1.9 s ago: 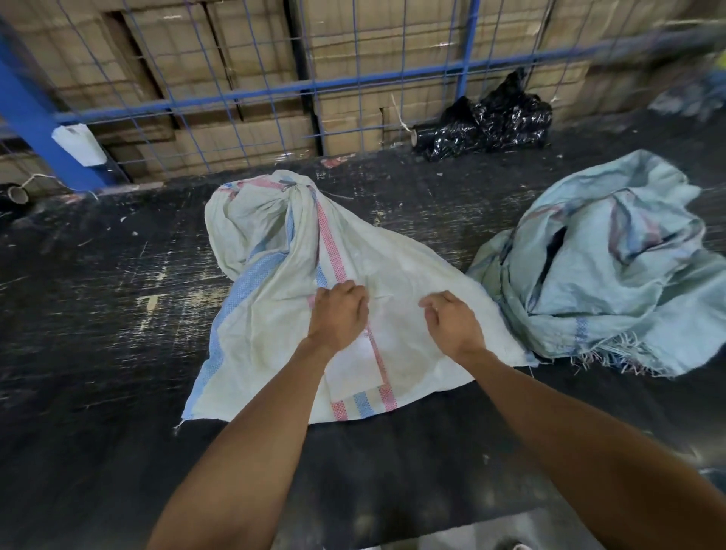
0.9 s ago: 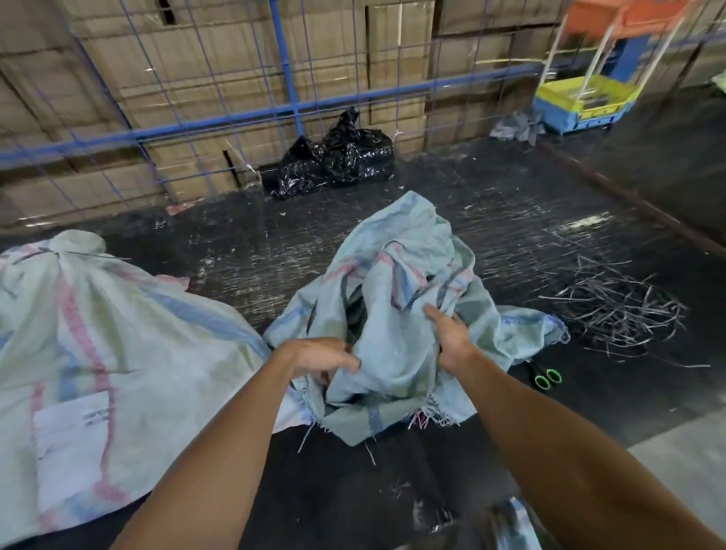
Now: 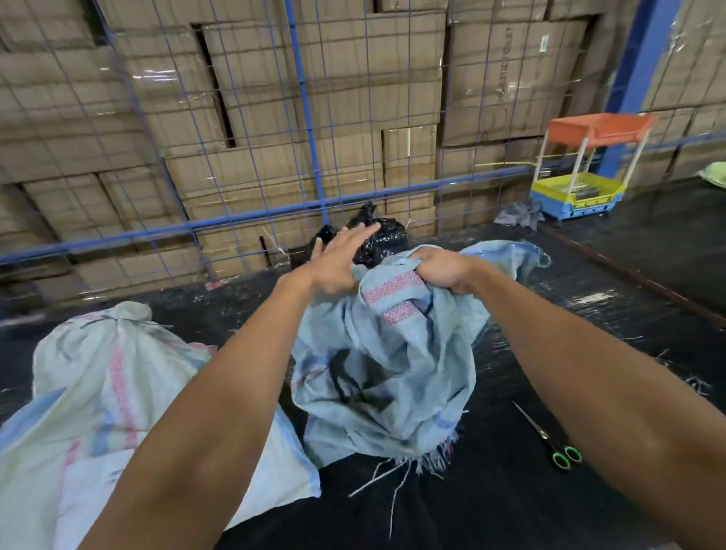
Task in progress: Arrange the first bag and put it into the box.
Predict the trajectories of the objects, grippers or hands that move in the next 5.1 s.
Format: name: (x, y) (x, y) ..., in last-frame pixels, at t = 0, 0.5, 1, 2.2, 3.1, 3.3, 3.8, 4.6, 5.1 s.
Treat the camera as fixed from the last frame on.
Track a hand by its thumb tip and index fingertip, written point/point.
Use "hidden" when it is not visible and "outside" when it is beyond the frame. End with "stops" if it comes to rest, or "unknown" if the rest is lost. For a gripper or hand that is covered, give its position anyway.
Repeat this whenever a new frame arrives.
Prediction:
light blue woven sack: (388, 352) (381, 365) (378, 364) (384, 359) (372, 340) (372, 313) (368, 348) (361, 351) (366, 358)
left hand: (364, 285)/(380, 239) (377, 227)/(362, 215) (360, 245)/(358, 246) (318, 283)/(318, 282) (317, 256)/(307, 258) (317, 218)/(315, 216) (326, 226)/(333, 217) (267, 223)/(260, 226) (309, 209)/(297, 200)
right hand: (398, 276)/(387, 284) (384, 257)/(393, 254) (366, 270)/(364, 242) (398, 251)/(421, 255) (392, 253)/(401, 273) (379, 197)/(380, 203) (379, 257)/(370, 262) (351, 199)/(342, 211) (359, 187)/(350, 212)

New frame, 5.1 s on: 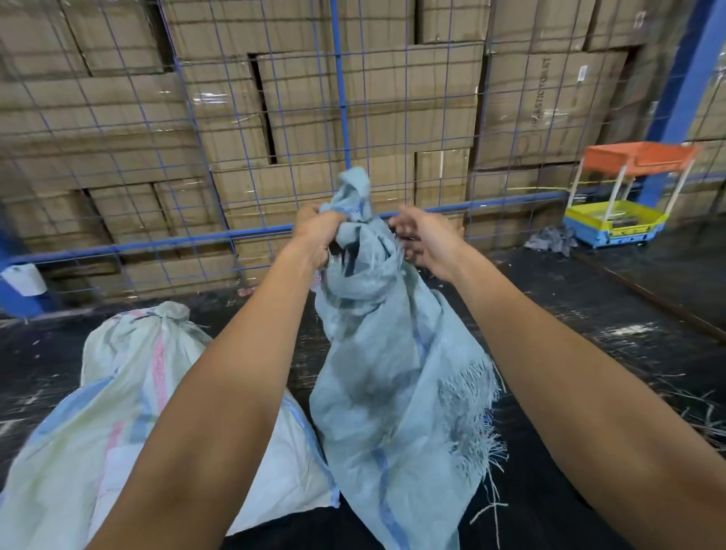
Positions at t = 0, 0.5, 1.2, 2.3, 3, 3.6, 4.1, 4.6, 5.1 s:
light blue woven sack: (395, 369) (399, 372) (412, 338) (430, 346) (395, 399) (392, 397) (375, 418) (383, 405) (372, 404)
left hand: (349, 224)/(338, 215) (333, 234)/(319, 213) (390, 169)/(385, 140) (333, 175)/(319, 154) (355, 287)/(340, 279) (385, 316)/(388, 226) (365, 316)/(366, 294) (376, 250)/(377, 246) (353, 244)/(361, 253)
right hand: (397, 206)/(387, 228) (382, 191)/(384, 198) (430, 189)/(425, 188) (439, 189)/(453, 197) (378, 301)/(378, 225) (413, 268)/(401, 267) (379, 325)/(381, 268) (413, 308)/(400, 306) (398, 299)/(388, 287)

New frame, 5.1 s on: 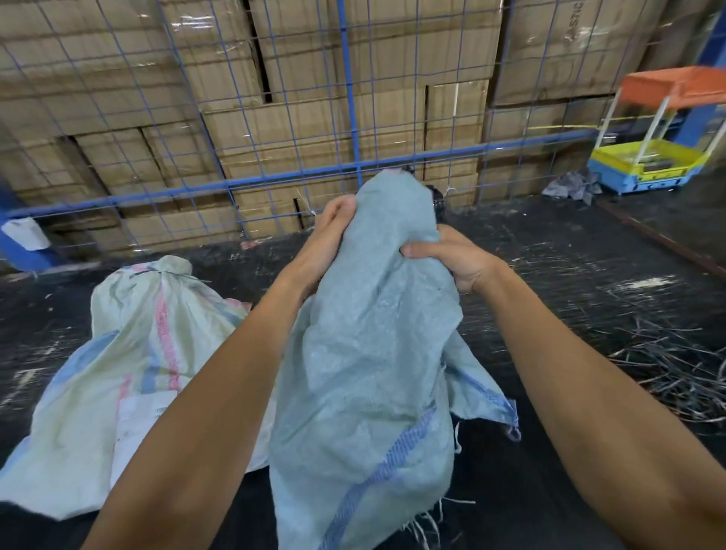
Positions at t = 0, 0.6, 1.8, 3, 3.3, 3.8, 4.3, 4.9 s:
light blue woven sack: (372, 363) (347, 317) (348, 252) (407, 347) (408, 306) (392, 441) outside outside
left hand: (350, 193)/(361, 204) (329, 239)/(321, 199) (357, 216)/(323, 218) (365, 253)/(368, 259) (352, 314)/(379, 353) (325, 436)/(360, 412) (524, 509)/(513, 466) outside
right hand: (401, 255)/(391, 242) (412, 205)/(414, 200) (409, 225)/(410, 237) (436, 320)/(420, 301) (419, 339)/(427, 289) (432, 487)/(403, 480) outside outside

